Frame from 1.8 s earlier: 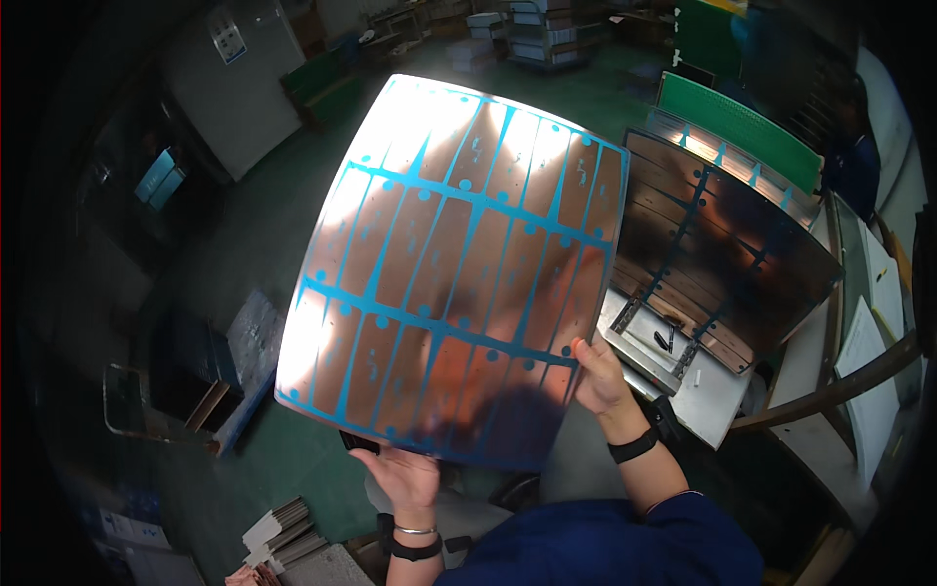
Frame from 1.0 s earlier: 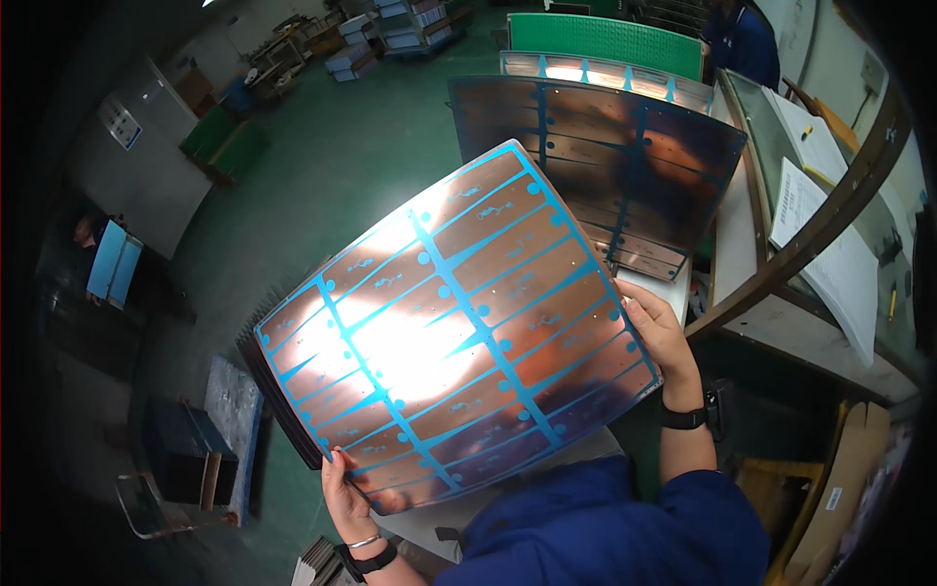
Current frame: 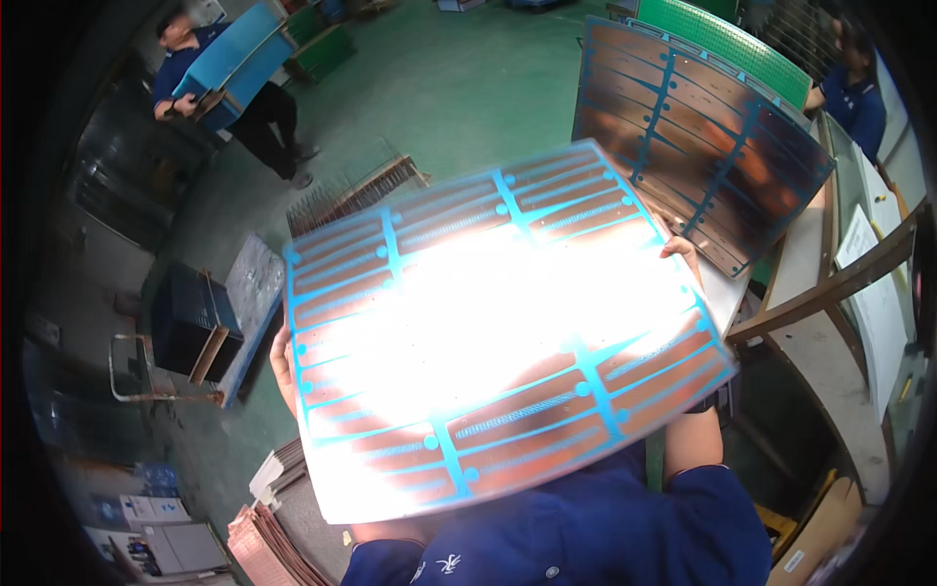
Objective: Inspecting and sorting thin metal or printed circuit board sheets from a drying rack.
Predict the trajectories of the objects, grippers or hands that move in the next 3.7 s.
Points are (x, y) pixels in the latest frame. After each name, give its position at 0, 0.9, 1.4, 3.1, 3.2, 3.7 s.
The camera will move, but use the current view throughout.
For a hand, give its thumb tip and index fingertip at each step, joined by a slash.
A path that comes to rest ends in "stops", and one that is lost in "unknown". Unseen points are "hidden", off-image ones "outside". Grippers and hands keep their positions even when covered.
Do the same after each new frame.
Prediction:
copper circuit board sheet with blue pattern: (490, 325) (427, 211) (449, 248) (451, 201) (447, 194) (454, 228)
left hand: (301, 347)/(290, 325) (387, 354)/(386, 330) (371, 376)/(373, 354) (350, 384)/(374, 350) (363, 382)/(387, 350) (366, 383)/(371, 377)
right hand: (677, 265)/(671, 251) (583, 294)/(565, 275) (643, 278)/(617, 280) (588, 238)/(564, 231) (579, 241)/(555, 232) (697, 228)/(675, 203)

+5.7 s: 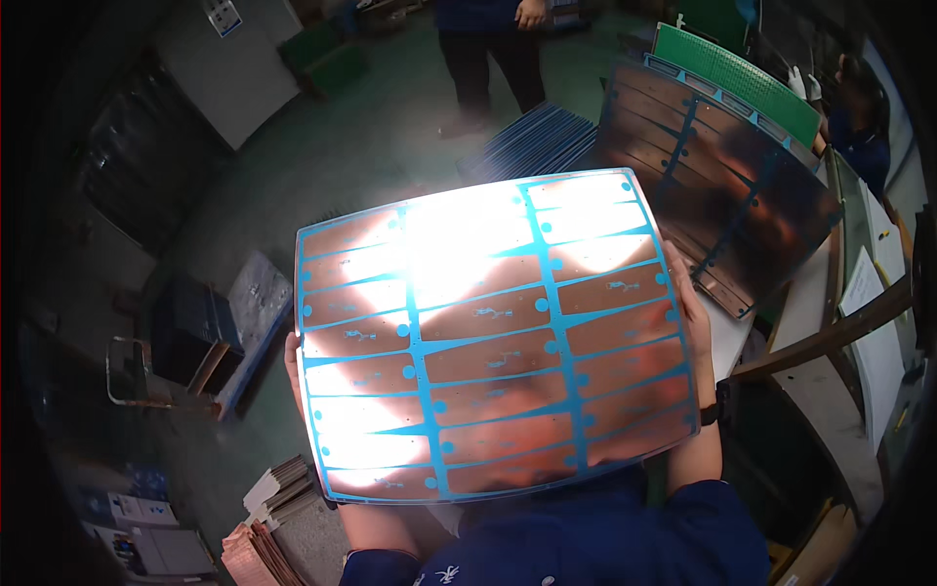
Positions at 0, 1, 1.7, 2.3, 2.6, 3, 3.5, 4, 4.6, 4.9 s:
copper circuit board sheet with blue pattern: (490, 334) (463, 270) (439, 248) (483, 307) (484, 309) (485, 307) (517, 411) (487, 365) (452, 261) (458, 274)
left hand: (293, 338)/(314, 309) (366, 408)/(376, 393) (404, 400)/(406, 384) (343, 394)/(354, 383) (336, 393)/(345, 383) (328, 390)/(341, 381) (301, 363)/(298, 350) (311, 361)/(333, 338) (393, 395)/(393, 371) (380, 397)/(380, 373)
right hand: (691, 274)/(674, 245) (665, 282)/(626, 267) (583, 309)/(566, 294) (673, 280)/(646, 271) (660, 285)/(633, 274) (672, 292)/(642, 275) (699, 283)/(695, 274) (657, 311)/(634, 304) (651, 302)/(627, 297) (657, 313)/(632, 307)

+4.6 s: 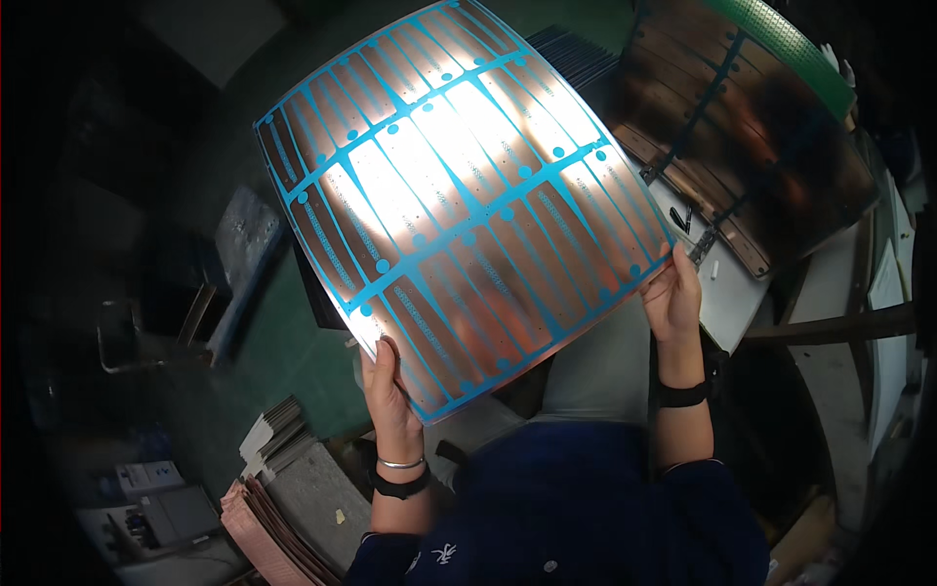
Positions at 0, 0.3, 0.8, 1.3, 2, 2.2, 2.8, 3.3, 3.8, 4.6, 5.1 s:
copper circuit board sheet with blue pattern: (447, 183) (454, 199) (463, 221) (447, 220) (451, 200) (478, 245) (489, 269) (489, 272) (455, 204) (507, 296) (495, 279)
left hand: (377, 344)/(378, 314) (364, 346)/(363, 317) (337, 351)/(341, 327) (328, 365)/(333, 334) (348, 356)/(356, 349) (339, 359)/(346, 347) (322, 352)/(330, 345) (315, 355)/(322, 341) (270, 367)/(273, 351) (311, 352)/(333, 322) (310, 359)/(320, 332)
right hand: (676, 248)/(649, 238) (681, 261)/(653, 250) (656, 274)/(629, 263) (633, 261)/(598, 245) (688, 237)/(666, 215) (731, 233)/(699, 210) (699, 233)/(659, 219) (682, 231)/(646, 217) (719, 223)/(715, 200) (696, 242)/(691, 227) (693, 226)/(684, 212)

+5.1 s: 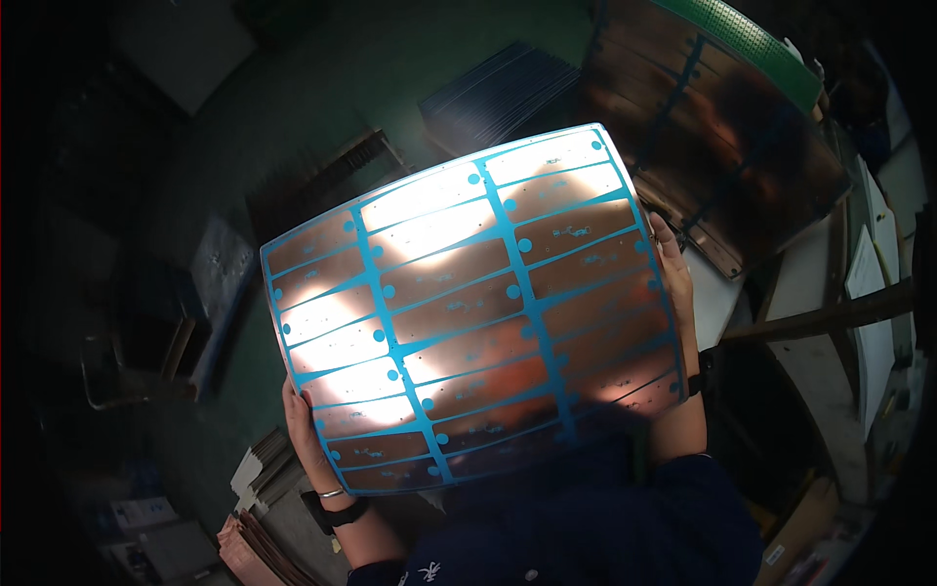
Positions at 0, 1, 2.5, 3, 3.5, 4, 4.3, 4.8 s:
copper circuit board sheet with blue pattern: (466, 308) (420, 84) (404, 191) hidden hidden hidden hidden hidden
copper circuit board sheet with blue pattern: hidden hidden hidden (314, 191) (383, 215) (406, 221) (381, 183) (368, 193)
left hand: (292, 394)/(300, 366) (355, 229)/(355, 220) (398, 216)/(393, 218) (228, 324)/(238, 325) (286, 339)/(307, 343) (282, 346)/(301, 351) (253, 369)/(269, 333) (299, 342)/(305, 338)
right hand: (661, 238)/(651, 226) (499, 183)/(496, 182) (460, 247)/(448, 213) (507, 163)/(488, 164) (548, 177)/(525, 181) (520, 174)/(504, 165) (516, 175)/(496, 165) (604, 157)/(587, 146)

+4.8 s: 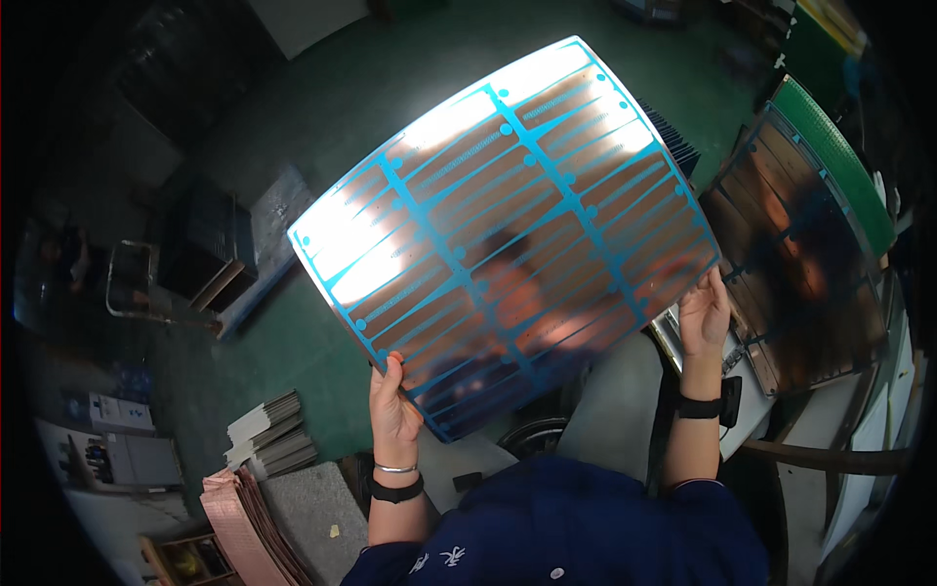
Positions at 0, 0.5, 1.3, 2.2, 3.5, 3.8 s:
copper circuit board sheet with blue pattern: (505, 237) (501, 257) (512, 297) (478, 221) (524, 242) (522, 259)
left hand: (387, 356)/(394, 353) (356, 364)/(358, 355) (340, 322)/(328, 297) (405, 353)/(405, 322) (387, 354)/(393, 333) (377, 353)/(388, 347)
right hand: (713, 271)/(703, 255) (713, 291)/(694, 269) (709, 240)/(694, 225) (691, 286)/(668, 273) (723, 268)/(709, 251) (728, 283)/(709, 266)

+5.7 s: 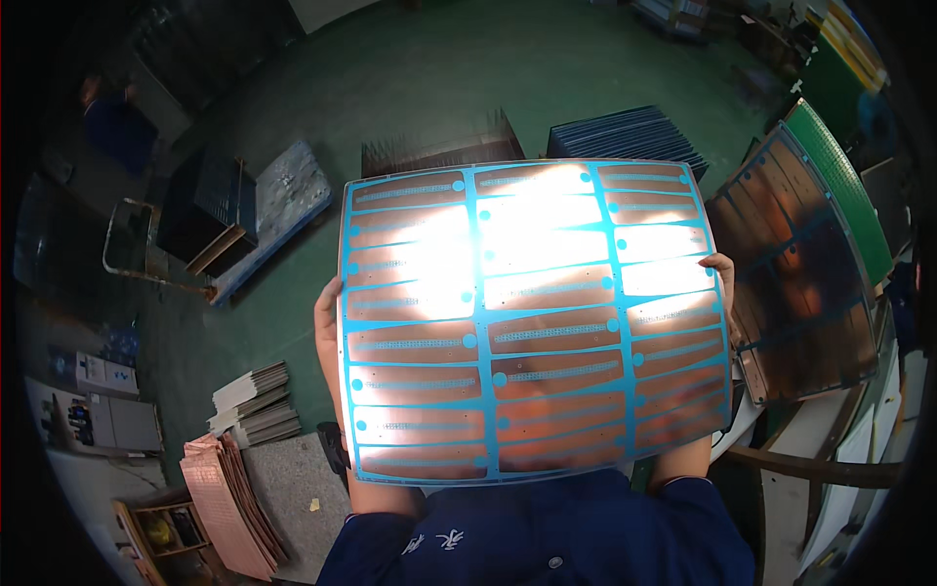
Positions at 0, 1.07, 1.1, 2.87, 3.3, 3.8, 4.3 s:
copper circuit board sheet with blue pattern: (549, 315) (504, 188) (503, 187) (558, 172) (542, 181) (524, 205) (532, 216)
left hand: (352, 303)/(348, 280) (406, 315)/(397, 283) (405, 316)/(397, 283) (514, 264)/(513, 254) (521, 266)/(513, 254) (517, 268)/(504, 270) (514, 269)/(505, 271)
right hand: (684, 258)/(673, 258) (625, 342)/(622, 295) (625, 343)/(622, 296) (581, 266)/(578, 252) (567, 269)/(569, 268) (542, 270)/(545, 249) (546, 290)/(551, 258)

